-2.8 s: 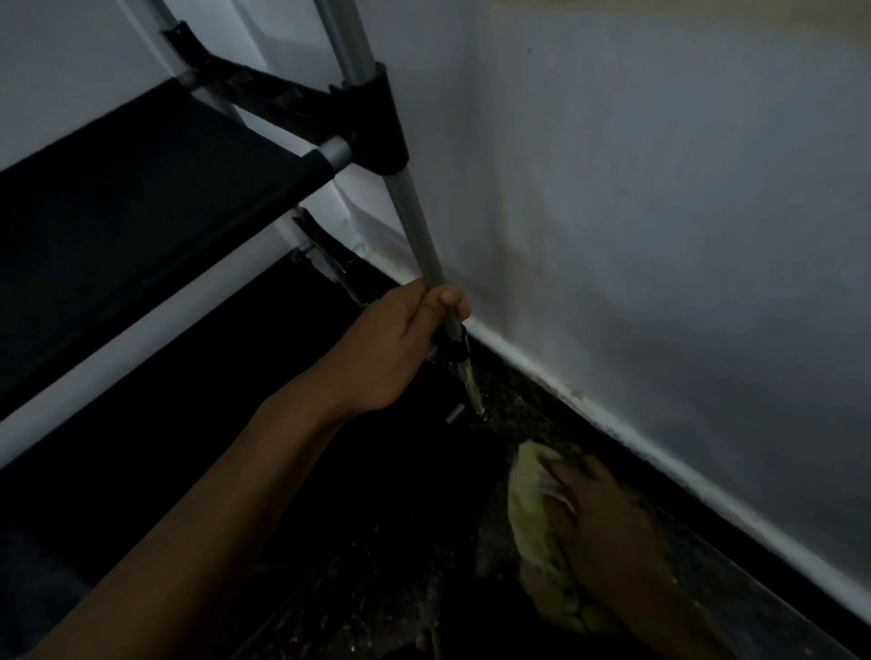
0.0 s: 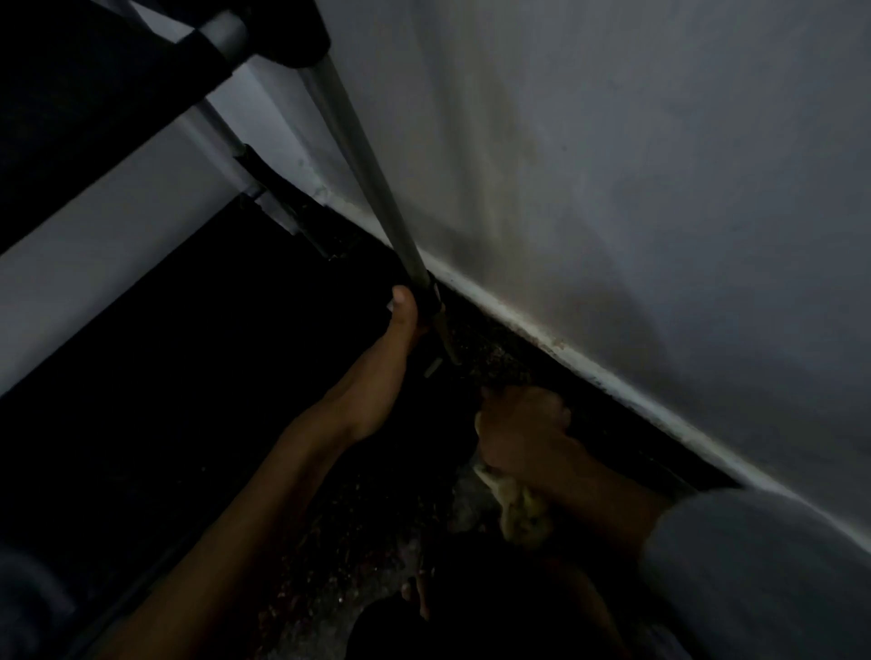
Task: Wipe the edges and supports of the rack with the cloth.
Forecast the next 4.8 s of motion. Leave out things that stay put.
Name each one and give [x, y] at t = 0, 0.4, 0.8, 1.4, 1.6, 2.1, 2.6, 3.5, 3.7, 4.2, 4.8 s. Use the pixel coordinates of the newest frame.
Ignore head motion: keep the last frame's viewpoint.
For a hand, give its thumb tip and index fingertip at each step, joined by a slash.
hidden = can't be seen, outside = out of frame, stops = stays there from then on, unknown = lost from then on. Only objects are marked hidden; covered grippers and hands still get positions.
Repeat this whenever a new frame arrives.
yellow patterned cloth: [514, 501] [460, 420] [476, 435] [454, 441] [454, 444] [457, 402] [458, 427] [391, 409] [74, 590] hidden hidden
left hand: [408, 284]/[444, 282] [412, 289]/[452, 281] [410, 290]/[439, 290] [408, 288]/[446, 281] [411, 287]/[436, 283] [411, 291]/[445, 296] [400, 283]/[441, 297] outside/[166, 561] unknown
right hand: [488, 416]/[492, 408] [468, 378]/[454, 361] [486, 394]/[489, 381] [459, 390]/[458, 386] [447, 392]/[441, 382] [464, 379]/[466, 332] [474, 377]/[479, 364] [394, 344]/[363, 285] unknown

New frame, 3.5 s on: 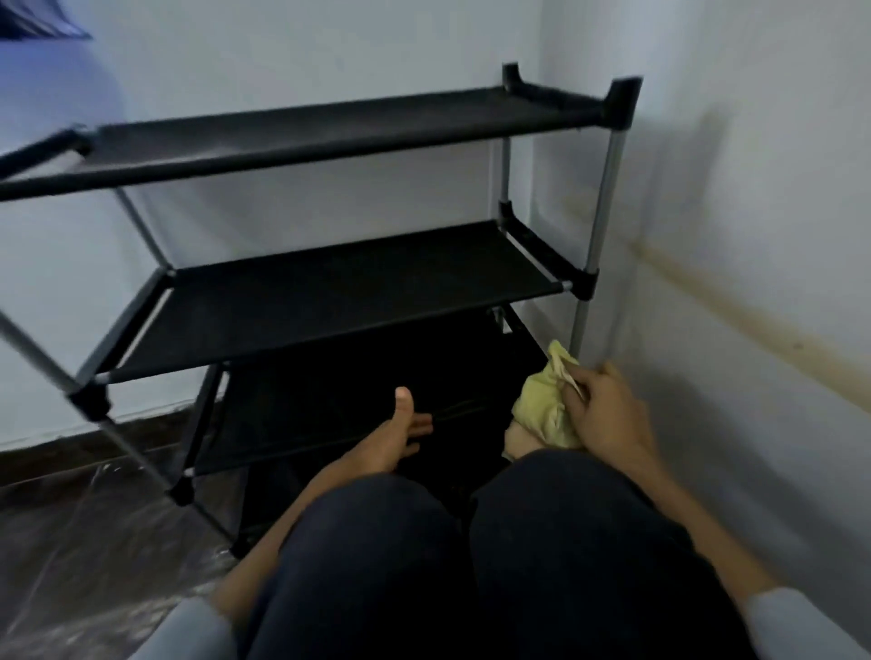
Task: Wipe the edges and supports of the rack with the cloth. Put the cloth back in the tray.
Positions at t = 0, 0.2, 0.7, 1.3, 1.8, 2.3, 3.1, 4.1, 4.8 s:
yellow patterned cloth: [544, 406] [517, 367] [388, 264] [372, 150] [325, 166] outside outside outside outside
left hand: [402, 385]/[431, 415] [386, 385]/[400, 379] [366, 225]/[361, 202] [338, 42]/[368, 81] [313, 139]/[291, 114] outside outside outside outside
right hand: [562, 381]/[557, 361] [534, 328]/[531, 303] [315, 92]/outside outside/[378, 84] [292, 67]/[351, 101] outside outside outside outside

